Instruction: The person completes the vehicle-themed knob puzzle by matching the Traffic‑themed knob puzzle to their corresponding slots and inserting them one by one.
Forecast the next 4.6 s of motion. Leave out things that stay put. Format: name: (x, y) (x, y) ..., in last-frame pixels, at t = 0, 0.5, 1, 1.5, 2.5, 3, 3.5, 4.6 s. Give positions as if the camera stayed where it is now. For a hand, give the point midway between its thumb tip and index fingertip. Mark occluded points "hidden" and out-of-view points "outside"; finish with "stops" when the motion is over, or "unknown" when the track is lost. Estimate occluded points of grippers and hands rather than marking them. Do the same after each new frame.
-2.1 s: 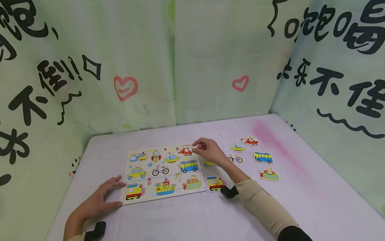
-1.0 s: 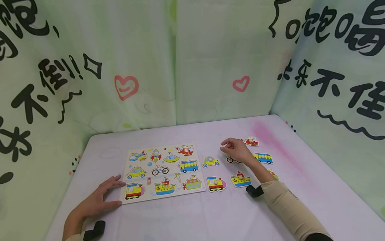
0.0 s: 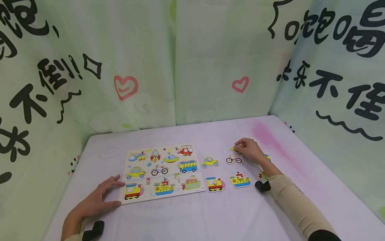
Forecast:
yellow UFO puzzle piece: (237, 149) (237, 148) (237, 148) (235, 147) (222, 149) (214, 148) (203, 150) (182, 154)
right hand: (239, 146) (239, 146) (240, 146) (238, 145) (226, 145) (218, 145) (207, 147) (186, 151)

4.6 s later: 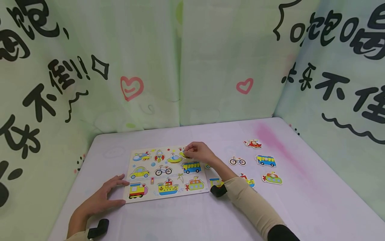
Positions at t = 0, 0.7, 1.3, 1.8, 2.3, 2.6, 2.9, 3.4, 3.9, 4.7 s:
yellow UFO puzzle piece: (186, 155) (173, 159) stops
right hand: (190, 152) (182, 155) (179, 156) (179, 157) (179, 156) (179, 153) (182, 152) (189, 150) (199, 146) (215, 143)

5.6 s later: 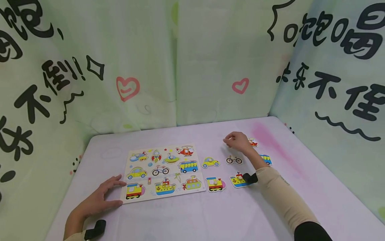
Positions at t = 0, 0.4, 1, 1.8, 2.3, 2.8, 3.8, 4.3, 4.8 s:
red helicopter puzzle piece: (251, 143) hidden hidden (249, 143) (249, 143) (249, 143) (246, 142) (237, 142) (226, 143)
right hand: (229, 139) (237, 140) (247, 141) (252, 140) (254, 141) (252, 143) (250, 141) (240, 140) (230, 142)

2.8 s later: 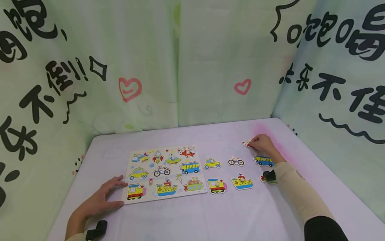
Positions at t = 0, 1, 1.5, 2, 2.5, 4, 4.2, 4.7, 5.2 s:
red helicopter puzzle piece: (251, 145) (249, 143) (239, 143) (228, 145) (217, 147) (190, 151) (187, 151) stops
right hand: (254, 144) (253, 143) (243, 141) (232, 143) (222, 146) (198, 149) (196, 149) (192, 149) (191, 150)

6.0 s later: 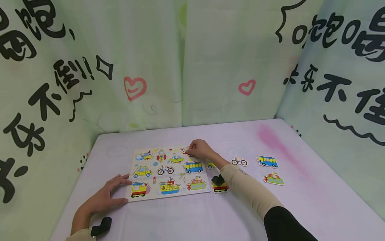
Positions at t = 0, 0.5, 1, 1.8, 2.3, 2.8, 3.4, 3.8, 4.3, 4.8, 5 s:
yellow car puzzle piece: (213, 165) (213, 165) (213, 165) (213, 165) (215, 164) (215, 163) (215, 163) (213, 163) (214, 159) (206, 156) (200, 157)
right hand: (194, 151) (195, 150) (200, 152) (214, 159) (217, 162) (219, 162) (218, 161) (219, 160) (219, 156) (212, 153) (206, 155)

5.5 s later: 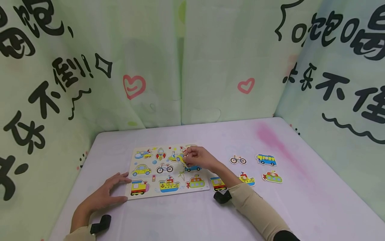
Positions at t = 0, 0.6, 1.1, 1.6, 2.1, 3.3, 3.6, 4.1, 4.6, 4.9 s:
yellow car puzzle piece: (183, 159) (168, 163) (160, 164) (152, 168) (145, 170) (140, 170) stops
right hand: (189, 157) (177, 161) (169, 162) (160, 166) (154, 167) (148, 167) (147, 167) (147, 167) (149, 163) (151, 160)

